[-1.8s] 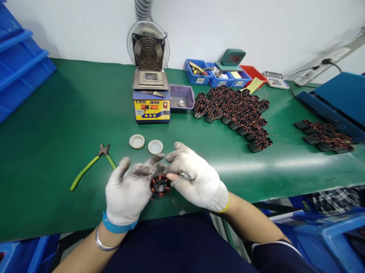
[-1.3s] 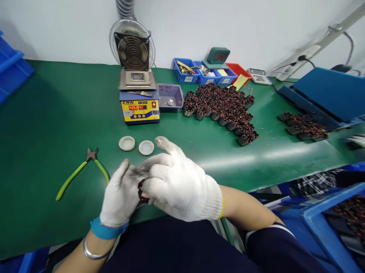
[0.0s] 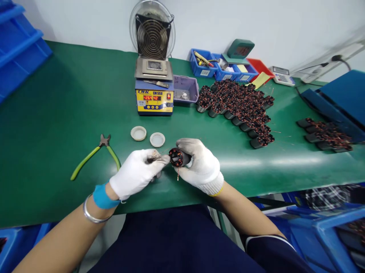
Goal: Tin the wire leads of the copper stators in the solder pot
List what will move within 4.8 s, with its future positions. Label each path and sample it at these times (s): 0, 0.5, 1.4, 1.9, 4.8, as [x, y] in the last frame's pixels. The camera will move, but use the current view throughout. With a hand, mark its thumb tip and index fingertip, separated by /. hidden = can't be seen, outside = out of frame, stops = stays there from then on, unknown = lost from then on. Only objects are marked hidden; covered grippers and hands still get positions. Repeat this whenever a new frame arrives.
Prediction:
copper-wound stator: [178, 158] [174, 141] [169, 127] hidden hidden
left hand: [171, 158]/[160, 168] [118, 129]/[122, 135] [115, 130]/[119, 137] [121, 131]/[124, 134] unknown
right hand: [178, 162]/[174, 147] [175, 147]/[170, 133] [168, 123]/[164, 119] unknown

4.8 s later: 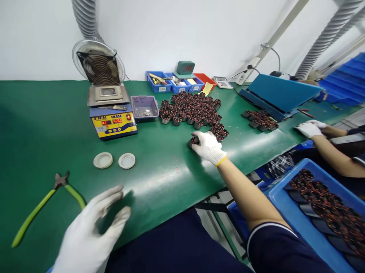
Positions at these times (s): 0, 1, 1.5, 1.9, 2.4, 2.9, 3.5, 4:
copper-wound stator: [194, 142] [106, 213] [106, 207] [125, 205] [137, 191] [141, 183] [143, 156] [138, 152]
right hand: [193, 143]/[192, 134] [116, 200]/[116, 208] [149, 163]/[151, 165] [129, 211]/[112, 191] [140, 192]/[125, 183] [143, 185]/[134, 171] [147, 160]/[137, 147] [138, 156]/[129, 144]

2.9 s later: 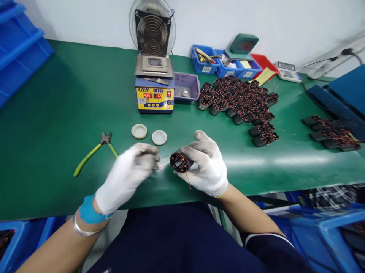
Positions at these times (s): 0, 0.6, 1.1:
copper-wound stator: [180, 162] [175, 137] [172, 132]
left hand: [161, 155]/[157, 156] [110, 118]/[115, 126] [114, 121]/[118, 127]
right hand: [179, 164]/[179, 148] [178, 142]/[171, 126] [172, 136]/[165, 122]

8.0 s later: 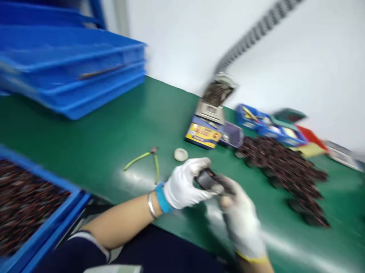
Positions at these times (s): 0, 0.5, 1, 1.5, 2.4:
copper-wound stator: [206, 180] [225, 202] [230, 200] [228, 199] [222, 193]
left hand: [220, 195]/[211, 164] [229, 219]/[233, 186] [226, 188]/[217, 191] [219, 193]/[212, 191] [202, 161]/[200, 159]
right hand: [204, 191]/[205, 173] [221, 205]/[226, 188] [227, 204]/[232, 188] [225, 202]/[228, 188] [218, 195]/[221, 180]

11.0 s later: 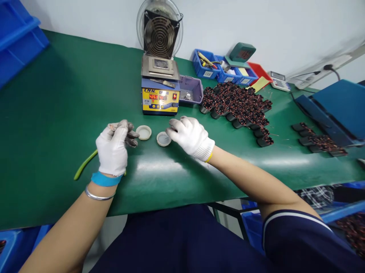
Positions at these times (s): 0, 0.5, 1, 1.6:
copper-wound stator: [172, 131] [179, 54] [176, 45] [174, 33]
left hand: [126, 120]/[128, 126] [130, 123]/[131, 128] [127, 120]/[132, 127] [139, 124]/[141, 128]
right hand: [172, 129]/[169, 130] [178, 54]/[176, 57] [170, 43]/[168, 38] [163, 41]/[173, 32]

